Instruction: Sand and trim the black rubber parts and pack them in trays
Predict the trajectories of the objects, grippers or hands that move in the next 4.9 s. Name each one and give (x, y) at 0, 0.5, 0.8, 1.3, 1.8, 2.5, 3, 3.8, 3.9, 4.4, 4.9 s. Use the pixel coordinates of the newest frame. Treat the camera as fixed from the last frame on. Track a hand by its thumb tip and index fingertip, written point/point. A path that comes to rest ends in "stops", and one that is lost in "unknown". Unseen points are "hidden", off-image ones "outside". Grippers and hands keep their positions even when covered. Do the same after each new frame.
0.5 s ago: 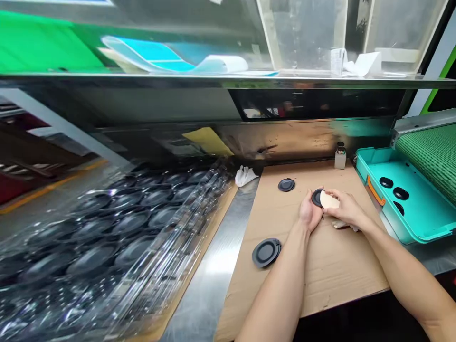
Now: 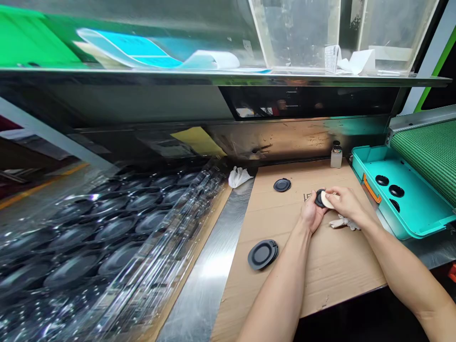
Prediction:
cream sanding sponge: (326, 199) (326, 190) (337, 188) (345, 189) stops
small white cloth: (343, 223) (343, 223) (343, 223) (339, 219) (327, 199) (325, 202) (321, 194) hidden hidden hidden hidden
black round rubber part: (320, 199) (321, 200) (318, 198) (311, 197) (313, 196) (320, 201) (322, 204) (322, 206) (323, 204) (325, 207) (321, 203)
left hand: (314, 191)/(324, 190) (313, 193)/(323, 191) (309, 192)/(320, 188) (304, 192)/(313, 186) (305, 190)/(313, 185) (317, 192)/(327, 190) (314, 189)/(328, 199) (319, 190)/(327, 205) stops
right hand: (328, 197)/(324, 196) (324, 194)/(324, 191) (336, 187)/(339, 181) (334, 212)/(335, 217) (327, 198)/(324, 200) (326, 198)/(326, 199) (326, 195)/(323, 194) (324, 198)/(324, 199) (323, 198)/(323, 197) (324, 198)/(323, 199) (329, 198)/(328, 199)

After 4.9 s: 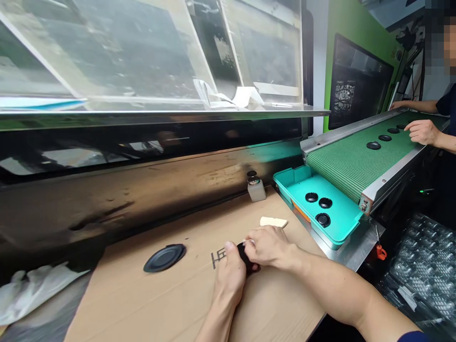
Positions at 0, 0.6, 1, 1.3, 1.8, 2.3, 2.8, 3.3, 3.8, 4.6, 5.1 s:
cream sanding sponge: (273, 222) (273, 222) (273, 222) (273, 222) (273, 222) (273, 222) (260, 221) (227, 251) (266, 221) stops
small white cloth: hidden hidden hidden hidden (246, 240) (269, 245) (277, 257) stops
black round rubber part: (234, 257) (225, 254) (224, 254) (227, 251) (234, 249) (220, 255) (211, 252) (220, 257) (236, 249) (232, 257) (226, 258)
right hand: (247, 244)/(248, 245) (239, 244)/(235, 248) (237, 246)/(235, 248) (233, 254)/(231, 255) (239, 243)/(237, 242) (260, 227)/(263, 231) (258, 227)/(260, 219) (232, 256)/(230, 249) (265, 227)/(266, 220) stops

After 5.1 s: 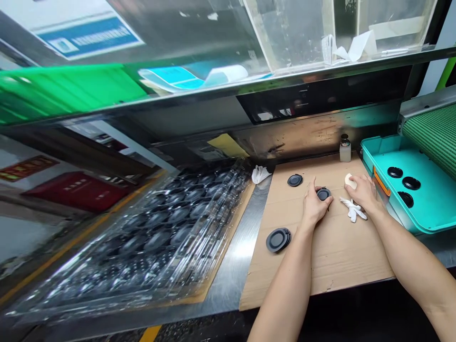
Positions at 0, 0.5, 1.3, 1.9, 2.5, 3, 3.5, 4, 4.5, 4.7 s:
cream sanding sponge: (350, 181) (350, 183) (349, 180) (349, 179) (323, 188) (324, 190) (342, 177) (334, 189) (329, 198) (339, 186)
black round rubber part: (323, 194) (302, 178) hidden hidden (296, 178) stops
black round rubber part: hidden hidden outside (340, 172) (318, 191) (329, 185) (327, 191) (322, 190) (324, 189) (328, 190)
left hand: (331, 197)/(317, 177) (301, 183)/(292, 167) outside (331, 161)/(337, 164) (319, 187)/(325, 178) (321, 187)/(327, 177) (321, 187)/(329, 180) (321, 183)/(329, 180) (324, 184)/(332, 183) (325, 184)/(333, 183)

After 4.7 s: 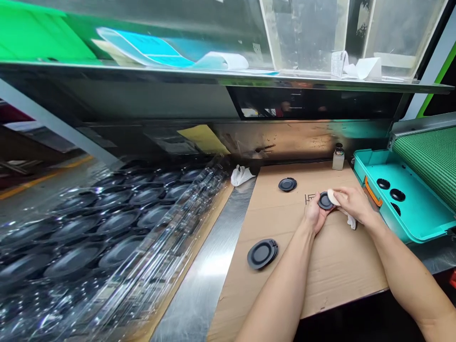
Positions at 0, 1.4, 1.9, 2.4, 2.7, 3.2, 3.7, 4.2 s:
small white cloth: (351, 219) (351, 219) (335, 197) (337, 154) (341, 148) (339, 148) (333, 146) (327, 195)
black round rubber part: (326, 200) (314, 198) (326, 205) (324, 201) (323, 199) (324, 198) (319, 195) (324, 201)
left hand: (318, 193)/(327, 193) (302, 190)/(319, 189) (316, 190)/(332, 198) (316, 187)/(330, 194) (311, 184)/(328, 190) (310, 184)/(328, 190) (304, 183)/(324, 188) (316, 185)/(331, 197)
right hand: (335, 197)/(331, 194) (339, 212)/(346, 199) (337, 196)/(332, 197) (340, 155)/(339, 156) (344, 147)/(343, 149) (343, 150)/(342, 152) (333, 148)/(334, 151) (329, 197)/(327, 198)

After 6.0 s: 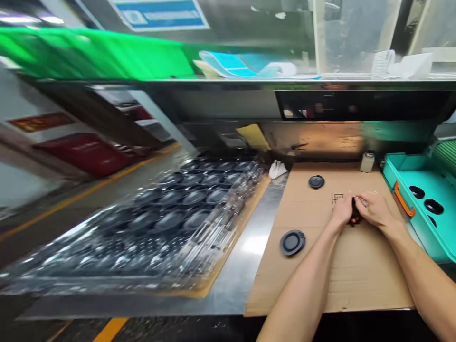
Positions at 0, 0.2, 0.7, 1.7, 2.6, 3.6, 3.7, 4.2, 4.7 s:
cream sanding sponge: (370, 200) (370, 200) (370, 200) (370, 200) (374, 195) (358, 192) (359, 195) (352, 213) (352, 207)
small white cloth: hidden (360, 202) (365, 191) (349, 202) (383, 230) stops
black round rubber part: (354, 209) (350, 204) (345, 201) (350, 206) (346, 199) (344, 199) (347, 198) stops
left hand: (353, 188)/(359, 207) (342, 189)/(358, 200) (337, 191)/(354, 196) (344, 188)/(353, 201) (339, 191)/(348, 189) (339, 194)/(348, 188) (340, 193)/(349, 188) (344, 193)/(352, 191) (345, 195)/(353, 195)
right hand: (358, 199)/(355, 202) (362, 198)/(359, 199) (368, 192)/(363, 191) (354, 204)/(350, 205) (371, 201)/(372, 199) (354, 203)/(354, 194) (355, 205)/(358, 187) (353, 208)/(349, 208) (355, 201)/(351, 199)

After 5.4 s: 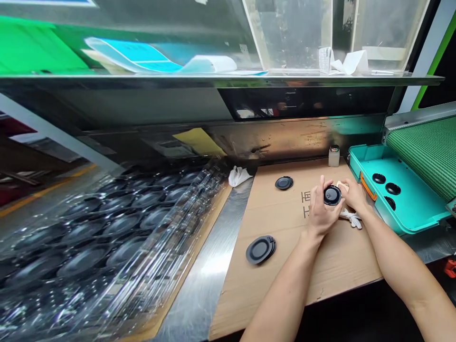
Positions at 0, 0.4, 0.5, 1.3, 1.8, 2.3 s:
black round rubber part: (331, 195) (327, 199) (321, 197) (262, 246) (273, 273) (344, 338)
stack of black rubber parts: (261, 250) (261, 250) (261, 250) (263, 252) (272, 279) outside
left hand: (339, 200)/(323, 178) (332, 194)/(328, 185) (325, 192)/(325, 193) (270, 246)/(254, 226) (288, 287)/(289, 257) outside/(350, 326)
right hand: (340, 185)/(341, 182) (340, 185)/(341, 183) (340, 185)/(342, 182) (340, 186)/(342, 182) (339, 213)/(334, 201) (431, 261)/(427, 260)

